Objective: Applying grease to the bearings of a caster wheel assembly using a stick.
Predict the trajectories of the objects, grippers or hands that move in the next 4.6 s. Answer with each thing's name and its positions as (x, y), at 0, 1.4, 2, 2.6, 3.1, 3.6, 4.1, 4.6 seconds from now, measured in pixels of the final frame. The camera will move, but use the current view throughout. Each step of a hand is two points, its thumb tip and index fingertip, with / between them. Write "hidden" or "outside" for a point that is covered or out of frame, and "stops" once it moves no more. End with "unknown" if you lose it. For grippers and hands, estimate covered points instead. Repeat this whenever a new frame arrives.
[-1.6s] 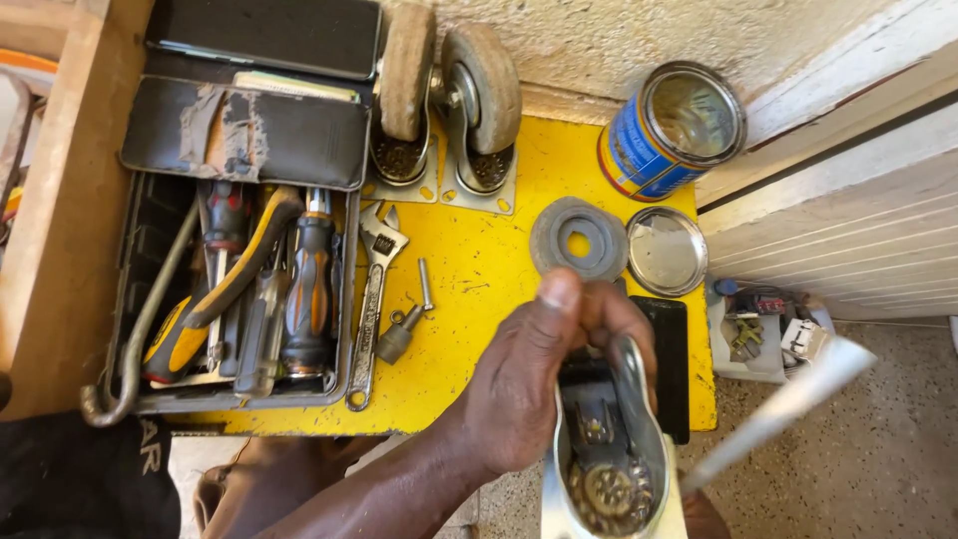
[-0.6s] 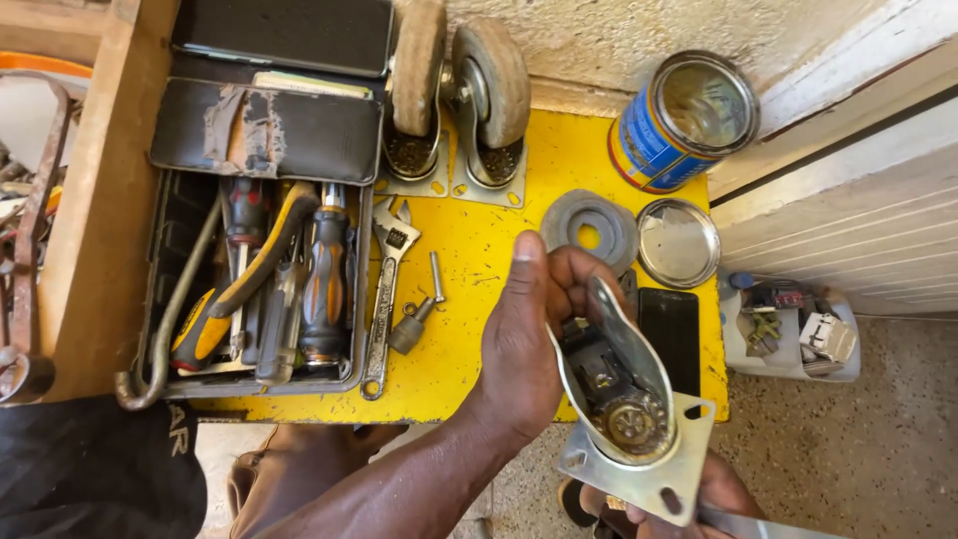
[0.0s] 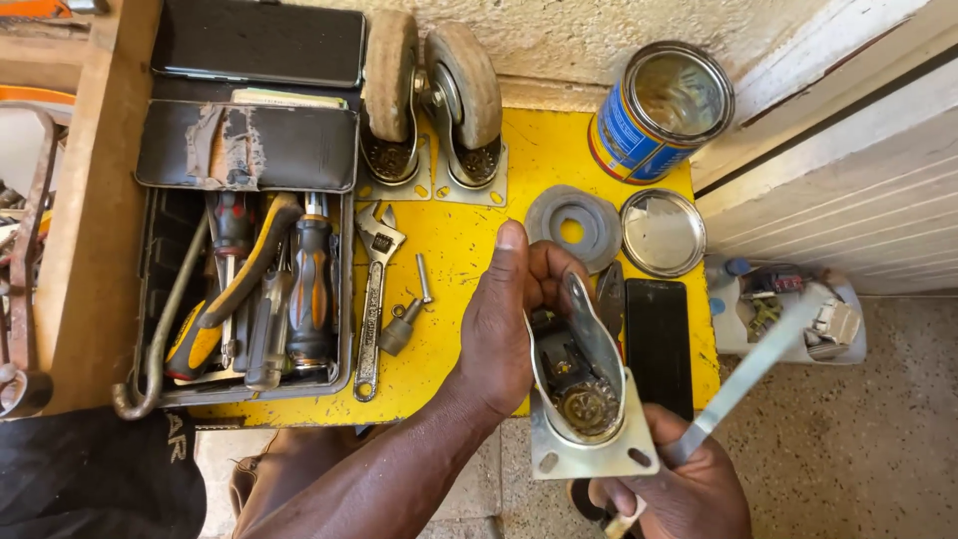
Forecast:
metal caster bracket without wheel: (582, 386) (576, 390) (590, 403) (595, 402) (608, 395) (601, 396) (618, 391) (619, 396)
long white LED strip stick: (733, 389) (612, 467) (615, 469) (713, 508) (699, 503) (672, 504) (668, 501) (758, 522)
left hand: (505, 233)/(583, 300) (495, 247)/(581, 307) (514, 267)/(594, 326) (536, 278)/(600, 327) (549, 280)/(597, 329) (531, 286)/(586, 324) (562, 311)/(596, 332) (548, 314)/(598, 337)
right hand: (597, 459)/(601, 424) outside/(631, 503) outside/(625, 492) (686, 511)/(680, 468) (661, 490)/(659, 431) (643, 506)/(646, 443) (631, 505)/(648, 446) (697, 504)/(660, 461)

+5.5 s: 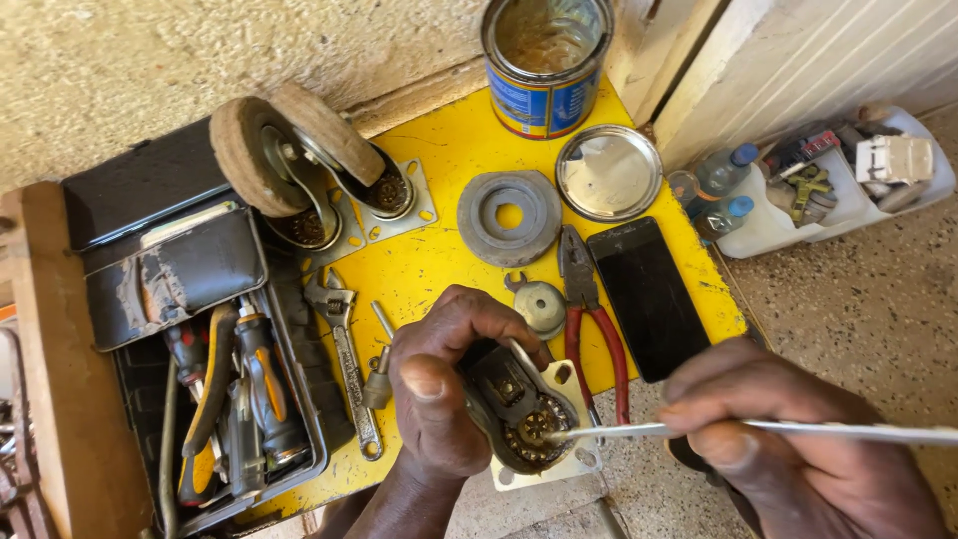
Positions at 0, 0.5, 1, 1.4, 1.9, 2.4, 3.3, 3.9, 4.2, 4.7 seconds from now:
metal caster bracket without wheel: (522, 410) (524, 394) (534, 423) (539, 429) (539, 428) (539, 450) (541, 465) (519, 431) (507, 424) (503, 396)
long white LED strip stick: (763, 428) (742, 412) (740, 449) (745, 459) (744, 438) (730, 466) (718, 487) (710, 499) (700, 482) (650, 474)
left hand: (415, 377)/(535, 359) (470, 329)/(527, 337) (499, 318)/(542, 360) (501, 309)/(546, 368) (492, 313)/(548, 357) (525, 345)/(557, 390) (529, 378)/(577, 414) (461, 358)/(553, 368) (442, 332)/(535, 358) (425, 282)/(513, 319)
right hand: (714, 449)/(670, 418) (696, 431)/(692, 406) (645, 452)/(631, 437) (639, 458)/(618, 444) (633, 450)/(619, 431) (652, 483)/(626, 470) (634, 502)/(616, 505) (632, 495)/(628, 493) (666, 497)/(658, 470) outside/(661, 482)

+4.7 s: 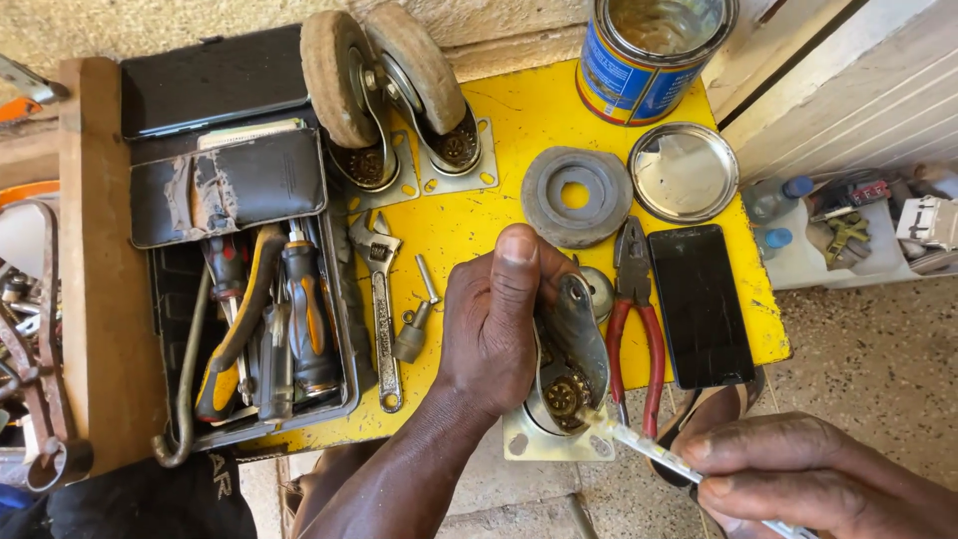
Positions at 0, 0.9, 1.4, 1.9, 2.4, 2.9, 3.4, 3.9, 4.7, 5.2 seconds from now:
metal caster bracket without wheel: (566, 371) (572, 373) (570, 372) (572, 371) (573, 372) (568, 373) (574, 380) (569, 390) (566, 421) (565, 415)
long white LED strip stick: (696, 476) (751, 484) (800, 469) (780, 448) (739, 489) (722, 492) (777, 474) (767, 418) (764, 459) (750, 479)
left hand: (515, 238)/(580, 297) (523, 236)/(577, 298) (519, 232)/(575, 300) (523, 232)/(579, 299) (529, 222)/(579, 305) (526, 221)/(570, 307) (560, 240)/(567, 311) (572, 244)/(539, 323) (610, 275)/(566, 342) (601, 262)/(580, 342)
right hand: outside/(711, 486) (728, 514)/(709, 481) (740, 476)/(728, 463) (710, 456)/(707, 433) (718, 530)/(720, 490) outside/(733, 508) (736, 477)/(733, 454) (759, 445)/(740, 423) (727, 482)/(750, 445) (706, 493)/(724, 468)

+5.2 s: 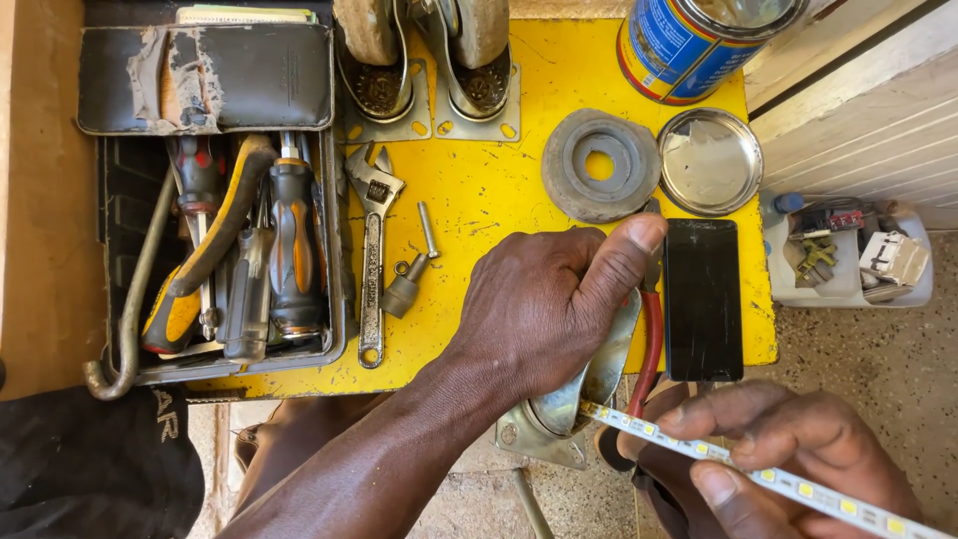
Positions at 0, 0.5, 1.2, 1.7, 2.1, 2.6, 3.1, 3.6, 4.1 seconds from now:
metal caster bracket without wheel: (576, 389) (583, 382) (580, 371) (593, 349) (609, 354) (598, 353) (592, 366) (615, 392) (602, 365)
long white LED strip stick: (763, 475) (763, 464) (775, 455) (769, 454) (714, 469) (754, 468) (731, 487) (729, 506) (652, 466)
left hand: (651, 228)/(597, 315) (650, 222)/(581, 306) (623, 201)/(558, 286) (606, 195)/(549, 272) (614, 224)/(619, 288) (568, 184)/(622, 271) (565, 182)/(636, 283) (621, 224)/(667, 321) (633, 215)/(598, 301)
right hand: (709, 483)/(741, 461) (721, 480)/(752, 451) (733, 458)/(759, 439) (738, 476)/(773, 448) (711, 513)/(731, 493) (717, 486)/(746, 481) outside outside outside/(677, 521)

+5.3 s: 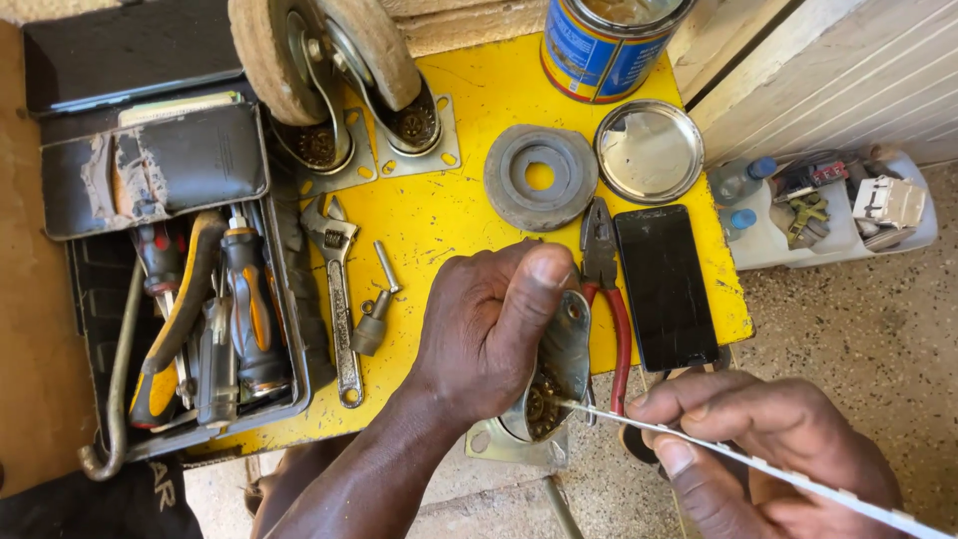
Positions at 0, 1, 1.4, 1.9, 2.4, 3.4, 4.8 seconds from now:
metal caster bracket without wheel: (548, 382) (554, 385) (547, 403) (537, 397) (558, 367) (546, 352) (555, 363)
long white LED strip stick: (748, 461) (682, 480) (661, 492) (732, 442) (763, 413) (761, 397) (774, 430)
left hand: (551, 258)/(522, 319) (464, 266)/(568, 312) (456, 256)/(576, 327) (459, 250)/(561, 310) (484, 238)/(563, 289) (450, 235)/(523, 267) (402, 264)/(533, 280)
right hand: (669, 451)/(693, 433) (679, 525)/(693, 501) (671, 529)/(658, 504) (679, 466)/(698, 450) (685, 425)/(705, 416) (681, 404)/(704, 393) (719, 454)/(724, 444)

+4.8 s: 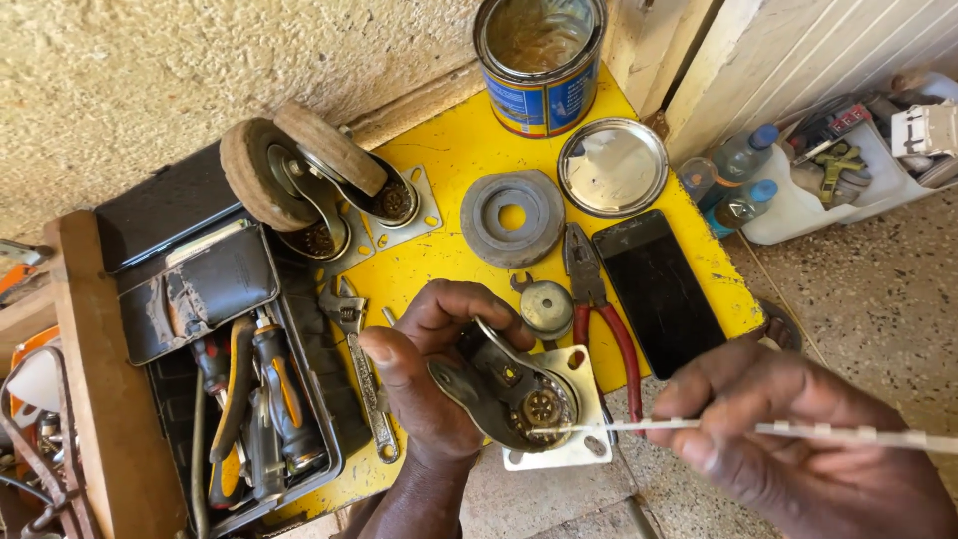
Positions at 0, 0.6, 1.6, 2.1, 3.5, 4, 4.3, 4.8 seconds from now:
long white LED strip stick: (748, 428) (735, 460) (610, 480) (677, 477) (713, 453) (626, 464) (612, 460) (596, 448)
left hand: (364, 343)/(499, 324) (371, 344)/(506, 328) (351, 341)/(487, 324) (368, 342)/(500, 329) (452, 286)/(518, 329) (454, 271)/(520, 324) (441, 270)/(512, 332) (434, 267)/(510, 328)
right hand: (701, 460)/(702, 450) (678, 477)/(677, 451) outside/(634, 484) (677, 538)/(644, 472) (689, 466)/(665, 428) (645, 524)/(606, 476) outside/(607, 486) outside/(604, 494)

